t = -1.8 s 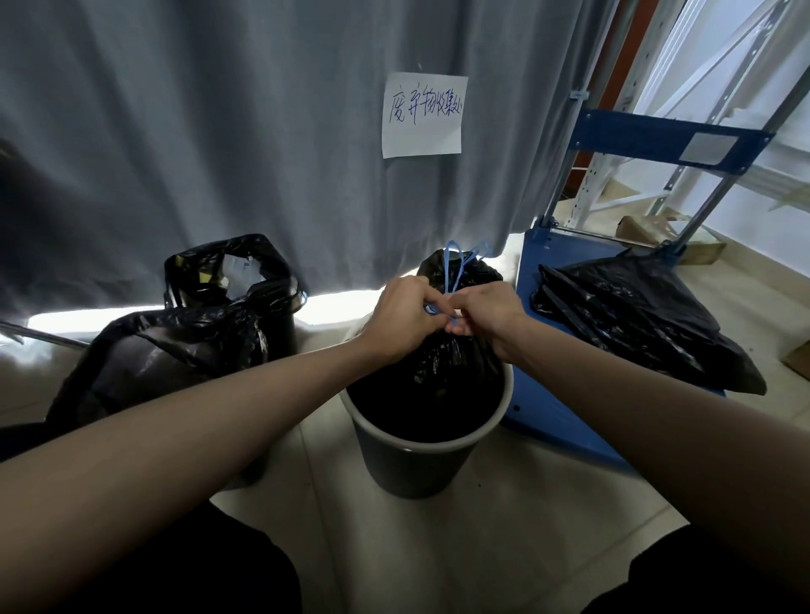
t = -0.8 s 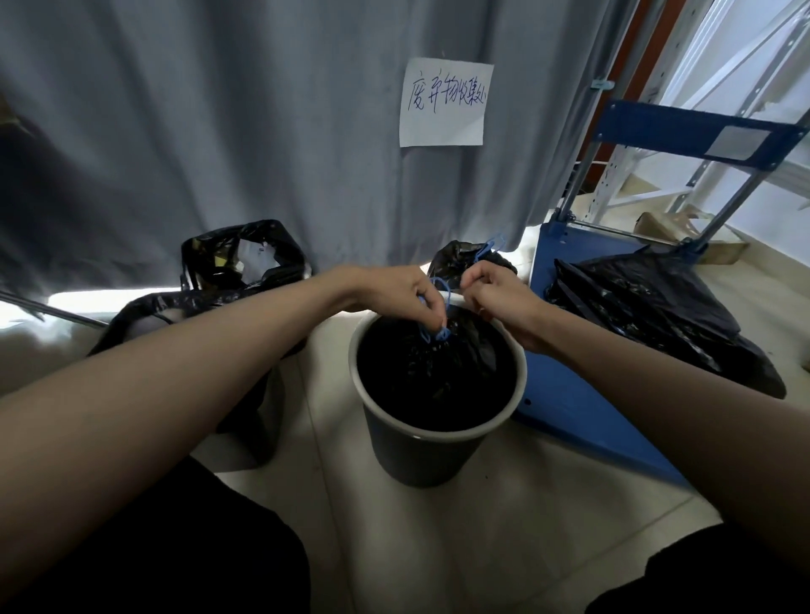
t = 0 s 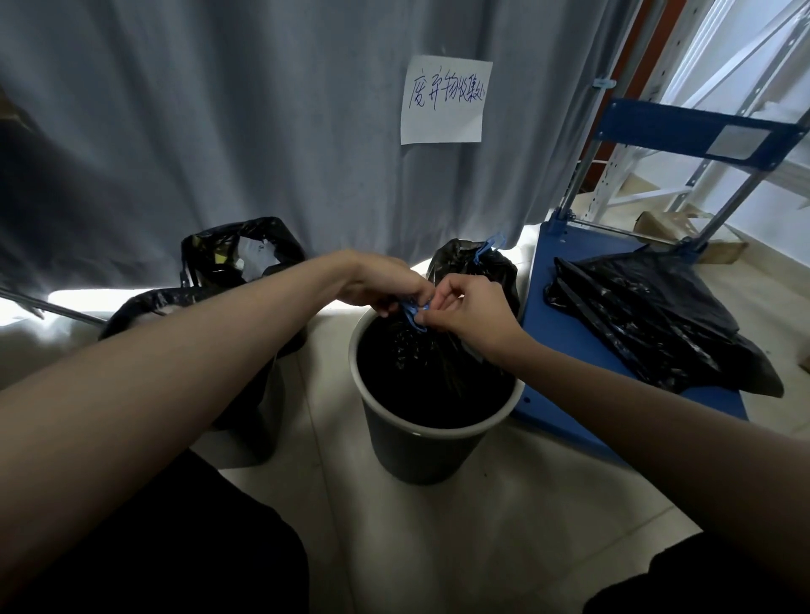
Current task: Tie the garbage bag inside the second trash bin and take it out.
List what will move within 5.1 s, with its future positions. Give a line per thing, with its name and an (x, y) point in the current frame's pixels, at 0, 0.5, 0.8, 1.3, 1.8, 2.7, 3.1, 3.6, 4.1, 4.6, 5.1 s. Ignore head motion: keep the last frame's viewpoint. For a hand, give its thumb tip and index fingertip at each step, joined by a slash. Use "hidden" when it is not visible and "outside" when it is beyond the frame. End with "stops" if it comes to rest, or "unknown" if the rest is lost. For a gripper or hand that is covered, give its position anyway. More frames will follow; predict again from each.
filled black garbage bag with blue drawstring: (437, 367) (438, 366) (437, 368) (437, 371) (438, 372) (441, 338) (446, 301) (473, 199) (416, 180) (391, 275) (415, 281)
left hand: (421, 307)/(421, 308) (419, 302)/(422, 305) (411, 277)/(417, 281) (423, 281)/(423, 279) (443, 347)/(438, 310) (441, 229)/(450, 234) (463, 143)/(468, 153) (510, 3)/(516, 17) (434, 44)/(440, 51) (402, 201)/(403, 202) (407, 245)/(406, 212)
right hand: (420, 319)/(436, 312) (432, 313)/(434, 314) (440, 326)/(438, 329) (436, 338)/(440, 332) (454, 313)/(458, 312) (470, 264)/(467, 255) (481, 193)/(486, 205) (552, 62)/(535, 40) (473, 81)/(459, 55) (424, 217)/(421, 217) (433, 247)/(434, 226)

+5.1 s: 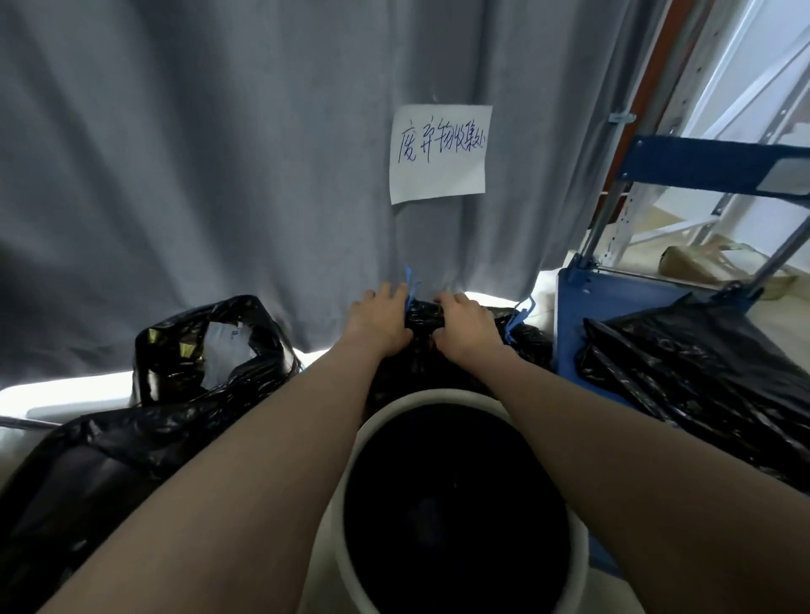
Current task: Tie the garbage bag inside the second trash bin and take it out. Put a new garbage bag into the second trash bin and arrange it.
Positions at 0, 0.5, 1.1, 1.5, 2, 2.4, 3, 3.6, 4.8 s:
filled black garbage bag with blue drawstring: (420, 361) (401, 333) stops
empty black garbage bag: (702, 386) (702, 386) (652, 392) (652, 392) (658, 400) (540, 322) (462, 337) (422, 410) (438, 426)
left hand: (407, 329)/(403, 286) (529, 317)/(510, 292) (694, 412)/(676, 386) (700, 423)/(704, 377) (731, 289)/(758, 280) (587, 223)/(597, 197) (440, 258)/(430, 254) (428, 414)/(428, 396) (454, 416)/(452, 401)
right hand: (439, 330)/(439, 303) (586, 350)/(588, 323) (747, 444)/(759, 417) (765, 441)/(756, 436) (738, 374)/(753, 345) (732, 249)/(730, 252) (567, 389)/(608, 391) (471, 454)/(474, 435) (586, 436)/(581, 436)

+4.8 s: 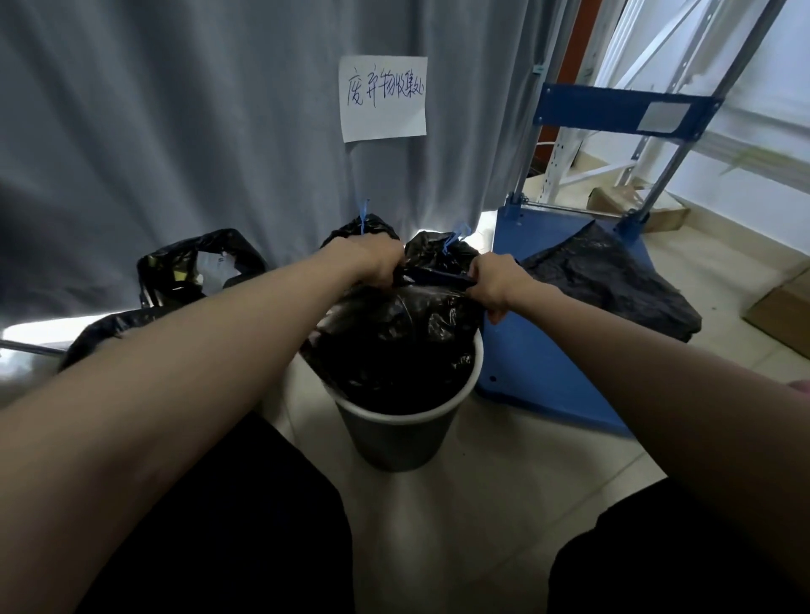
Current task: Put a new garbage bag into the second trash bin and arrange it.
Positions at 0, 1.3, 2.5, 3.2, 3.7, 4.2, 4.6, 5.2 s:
empty black garbage bag: (399, 339) (403, 340) (398, 352) (393, 350) (392, 344) (393, 348) (404, 351) (405, 365)
left hand: (393, 283)/(393, 277) (382, 299)/(389, 276) (365, 383)/(381, 367) (384, 318)/(381, 306) (345, 328)/(338, 316) (342, 340)/(347, 321) (347, 384)/(355, 370) (344, 415)/(349, 406)
right hand: (478, 288)/(477, 291) (440, 305)/(433, 284) (432, 348)/(425, 353) (403, 316)/(410, 314) (455, 315)/(452, 306) (446, 363)/(466, 336) (461, 406)/(462, 374) (455, 423)/(448, 418)

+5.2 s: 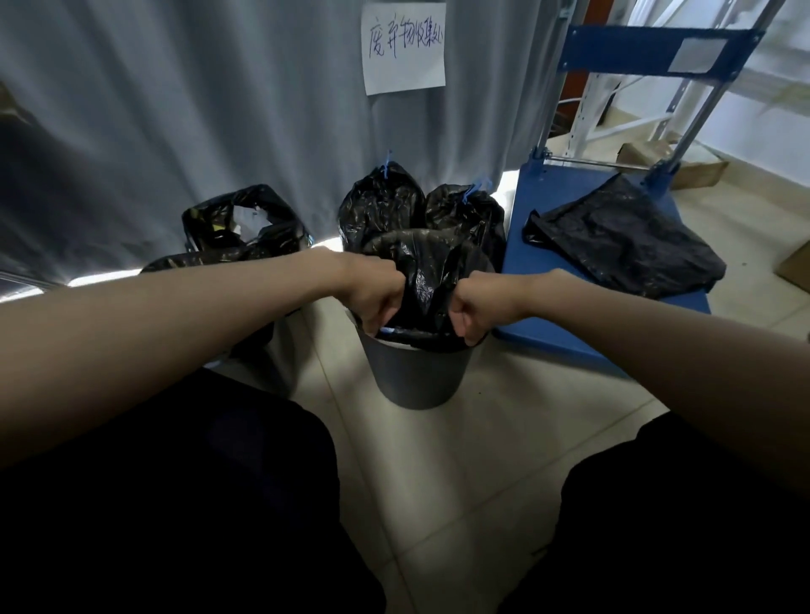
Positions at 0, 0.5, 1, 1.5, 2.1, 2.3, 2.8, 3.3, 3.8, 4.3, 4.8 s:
left hand: (369, 331)/(374, 324) (376, 330)/(357, 327) (349, 279)/(359, 254) (331, 247)/(330, 239) (335, 274)/(335, 267) (331, 272)/(334, 274) (362, 253)/(359, 248) (349, 246)/(341, 249) (421, 327)/(425, 292) (393, 338)/(389, 323) (427, 332)/(418, 317)
right hand: (469, 341)/(463, 336) (460, 342)/(455, 353) (483, 284)/(488, 264) (407, 270)/(403, 258) (362, 311)/(361, 295) (370, 319)/(370, 304) (411, 272)/(414, 254) (447, 286)/(451, 274) (441, 331)/(445, 300) (453, 332)/(446, 304) (439, 326)/(442, 312)

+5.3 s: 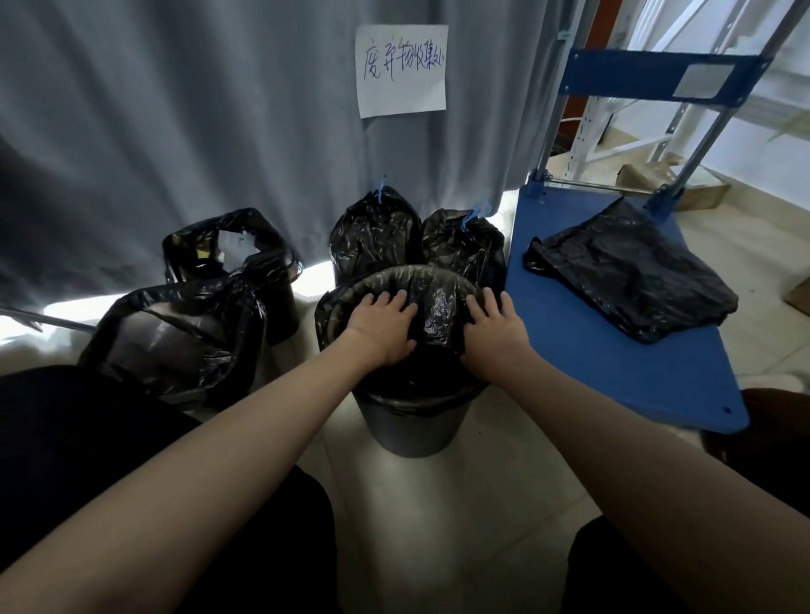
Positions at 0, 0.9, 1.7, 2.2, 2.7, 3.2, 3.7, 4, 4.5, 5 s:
empty black garbage bag: (415, 335) (421, 335) (409, 340) (405, 341) (407, 337) (408, 335) (401, 336) (358, 324) (303, 321) (267, 339)
round gray trash bin: (414, 377) (414, 377) (414, 377) (414, 377) (414, 377) (413, 373) (407, 372) (369, 362) (320, 360) (283, 376)
left hand: (416, 338)/(414, 299) (352, 285)/(357, 264) (332, 303)/(332, 312) (332, 326)/(321, 331) (345, 296)/(353, 294) (337, 311)/(338, 316) (354, 301)/(347, 284) (305, 309)/(296, 281) (277, 317)/(248, 277) (252, 327)/(218, 291)
right hand: (458, 349)/(465, 322) (488, 328)/(481, 298) (427, 322)/(428, 318) (449, 334)/(458, 327) (473, 324)/(480, 297) (491, 312)/(484, 297) (476, 315)/(474, 291) (432, 311)/(433, 292) (374, 311)/(372, 282) (334, 337)/(337, 304)

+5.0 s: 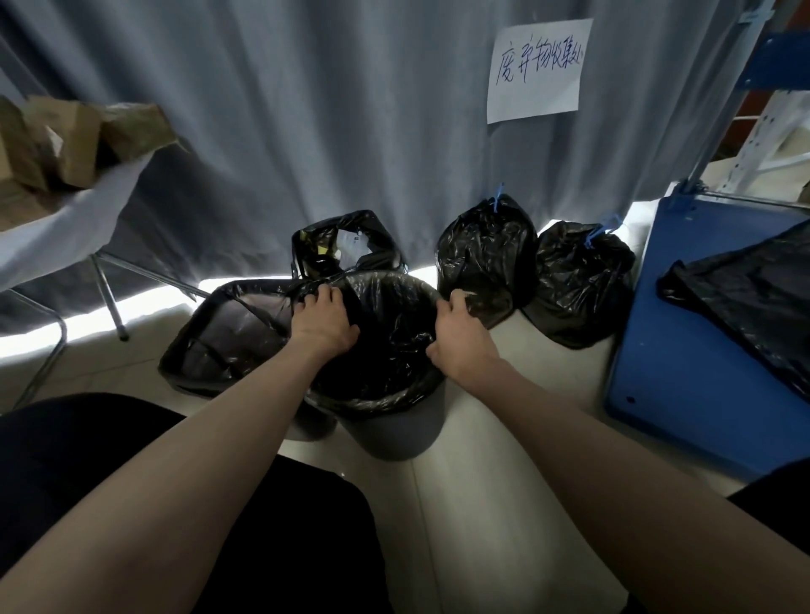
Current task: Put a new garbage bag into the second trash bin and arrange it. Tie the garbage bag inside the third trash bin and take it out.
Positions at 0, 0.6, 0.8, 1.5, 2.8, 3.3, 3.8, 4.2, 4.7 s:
empty black garbage bag: (376, 342) (357, 354) (353, 330) stops
round gray trash bin: (381, 376) (367, 387) (373, 371) stops
small black bin with bag of rubbish: (347, 247) (347, 247) (348, 248) (342, 251) (352, 213) (450, 142) (569, 313) (549, 377) (540, 378)
left hand: (359, 325)/(334, 287) (347, 321)/(322, 288) (340, 269)/(320, 247) (307, 263)/(297, 264) (305, 223)/(293, 216) (368, 151)/(362, 153) (504, 271)/(496, 278) (499, 352)/(490, 341) (488, 343)/(476, 330)
right hand: (435, 346)/(442, 314) (415, 331)/(428, 308) (410, 306)/(419, 282) (375, 239)/(383, 224) (390, 210)/(394, 197) (515, 108)/(546, 80) (630, 309)/(660, 313) (630, 381)/(637, 381) (611, 360)/(632, 355)

